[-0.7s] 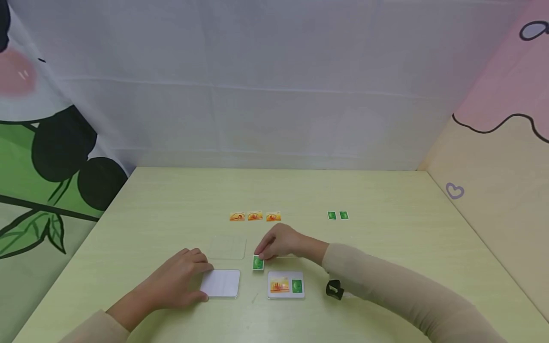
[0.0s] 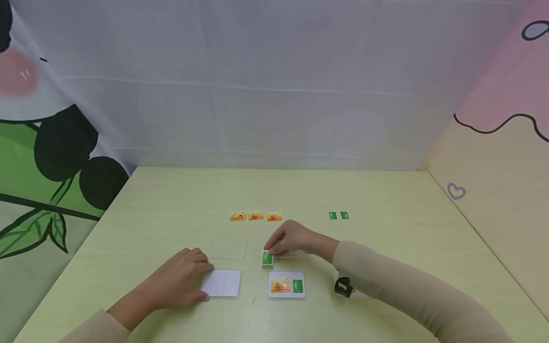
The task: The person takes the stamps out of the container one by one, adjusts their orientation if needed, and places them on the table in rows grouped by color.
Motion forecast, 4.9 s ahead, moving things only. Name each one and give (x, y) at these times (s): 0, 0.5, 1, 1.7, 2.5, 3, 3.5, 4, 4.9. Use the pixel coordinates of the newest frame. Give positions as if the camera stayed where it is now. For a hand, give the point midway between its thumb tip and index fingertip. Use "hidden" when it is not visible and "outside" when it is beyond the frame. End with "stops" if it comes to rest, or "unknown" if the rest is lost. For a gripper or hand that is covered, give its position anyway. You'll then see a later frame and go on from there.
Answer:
small green stamp: (268, 258) (274, 255) (282, 250) (288, 248) (294, 244) (299, 241) (304, 233) (310, 227) (316, 220)
right hand: (261, 251) (267, 247) (275, 243) (281, 240) (288, 237) (292, 233) (297, 226) (302, 220) (309, 215)

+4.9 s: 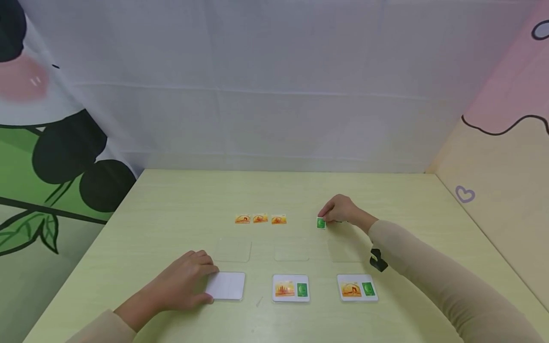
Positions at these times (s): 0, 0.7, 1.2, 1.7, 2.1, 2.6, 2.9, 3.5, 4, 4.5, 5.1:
right hand: (314, 218) (317, 215) (319, 213) (318, 213) (320, 212) (320, 215) (320, 216) (322, 220) (322, 228) (320, 239) (316, 252)

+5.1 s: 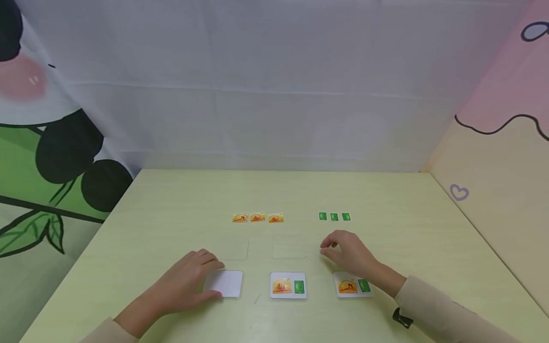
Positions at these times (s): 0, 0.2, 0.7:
right hand: (313, 250) (310, 254) (307, 265)

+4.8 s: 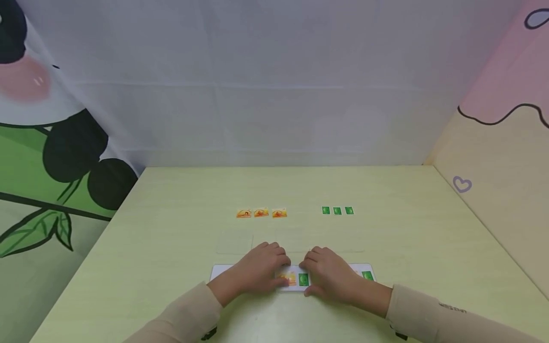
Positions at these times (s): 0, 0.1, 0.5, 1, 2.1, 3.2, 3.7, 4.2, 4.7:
orange picture stamp: (288, 279) (288, 279) (288, 279) (288, 278) (285, 273) (283, 275) (280, 279) (273, 281) (266, 275)
left hand: (281, 273) (280, 273) (279, 273) (277, 274) (277, 271) (275, 271) (272, 274) (266, 274) (258, 268)

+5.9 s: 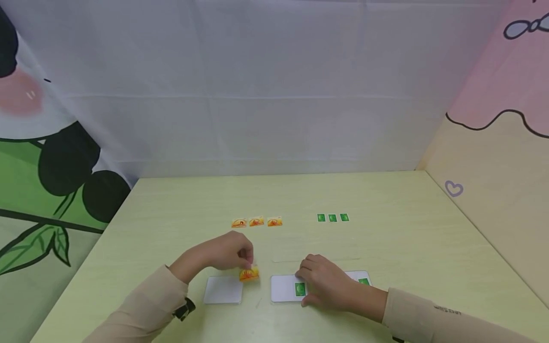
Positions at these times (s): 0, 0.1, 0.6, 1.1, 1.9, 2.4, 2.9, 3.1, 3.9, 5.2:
orange picture stamp: (250, 274) (248, 272) (242, 266) (237, 262) (224, 258) (220, 256) (218, 255) (216, 253) (213, 241) (217, 229)
left hand: (242, 266) (241, 265) (235, 259) (230, 255) (217, 250) (214, 250) (213, 249) (211, 246) (209, 235) (212, 224)

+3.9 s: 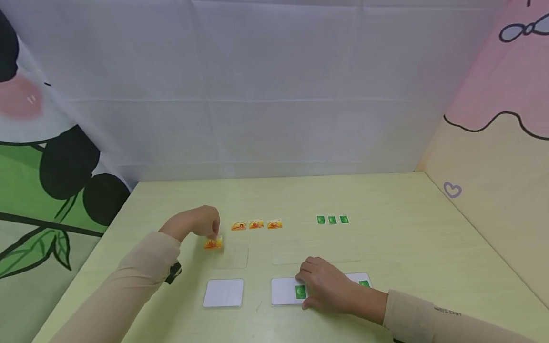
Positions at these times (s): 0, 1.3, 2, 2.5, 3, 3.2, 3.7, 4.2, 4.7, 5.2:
orange picture stamp: (214, 244) (217, 231) (221, 227) stops
left hand: (209, 238) (212, 226) (215, 223) (215, 223) (214, 221) (216, 220) (236, 226) (251, 235) (260, 245) (265, 255)

